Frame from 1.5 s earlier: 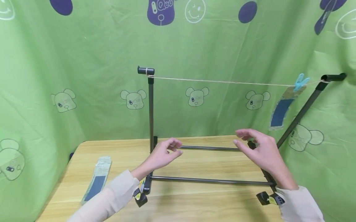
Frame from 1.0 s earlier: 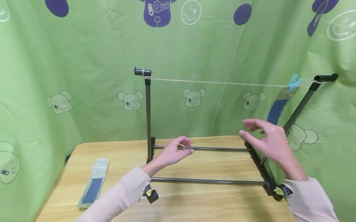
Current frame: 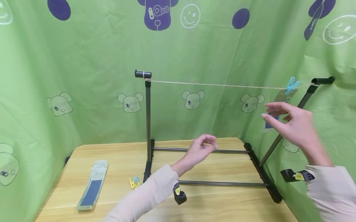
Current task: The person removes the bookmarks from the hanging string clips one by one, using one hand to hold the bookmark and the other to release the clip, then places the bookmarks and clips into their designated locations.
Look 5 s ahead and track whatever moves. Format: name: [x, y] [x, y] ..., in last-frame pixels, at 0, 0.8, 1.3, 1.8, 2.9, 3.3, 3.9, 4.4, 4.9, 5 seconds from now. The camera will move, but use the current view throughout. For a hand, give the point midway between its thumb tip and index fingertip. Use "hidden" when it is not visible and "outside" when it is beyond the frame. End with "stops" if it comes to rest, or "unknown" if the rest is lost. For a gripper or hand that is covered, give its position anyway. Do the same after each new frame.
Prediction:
blue bookmark in clear sleeve: [275, 111] [275, 111] [275, 111] [275, 111] [275, 111] [268, 115] [270, 118] [274, 120] stops
left hand: [225, 142] [238, 140] [246, 138] [249, 139] [257, 136] [261, 136] [263, 140] [268, 141] stops
right hand: [271, 112] [286, 96] [298, 85] [303, 79] [300, 79] [298, 81] [298, 83] [299, 85] stops

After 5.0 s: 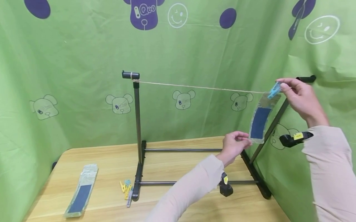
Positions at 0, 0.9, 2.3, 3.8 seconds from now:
blue bookmark in clear sleeve: [260, 118] [253, 117] [230, 120] [216, 128]
light blue clothespin: [274, 91] [276, 83] [276, 80] [256, 101]
left hand: [258, 139] [250, 137] [226, 140] [212, 149]
right hand: [285, 84] [287, 79] [289, 76] [267, 96]

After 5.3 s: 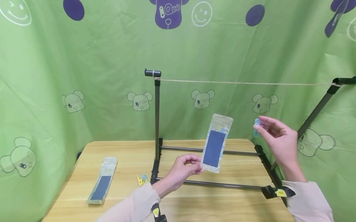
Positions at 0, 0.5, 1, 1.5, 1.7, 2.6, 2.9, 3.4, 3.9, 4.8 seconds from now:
blue bookmark in clear sleeve: [215, 143] [205, 149] [194, 155] [183, 159] [178, 163] [159, 171] [150, 172] [134, 171] [118, 174] [104, 177]
light blue clothespin: [256, 127] [245, 131] [230, 139] [219, 148] [215, 154] [200, 166] [189, 173] [172, 177] [164, 180] [151, 184]
left hand: [210, 164] [201, 169] [191, 174] [180, 179] [175, 183] [159, 190] [150, 190] [135, 190] [120, 192] [105, 192]
right hand: [264, 124] [252, 129] [238, 136] [227, 145] [222, 150] [208, 164] [196, 170] [180, 174] [170, 177] [158, 179]

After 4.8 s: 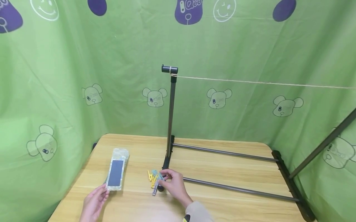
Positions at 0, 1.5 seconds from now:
light blue clothespin: [161, 181] [158, 194]

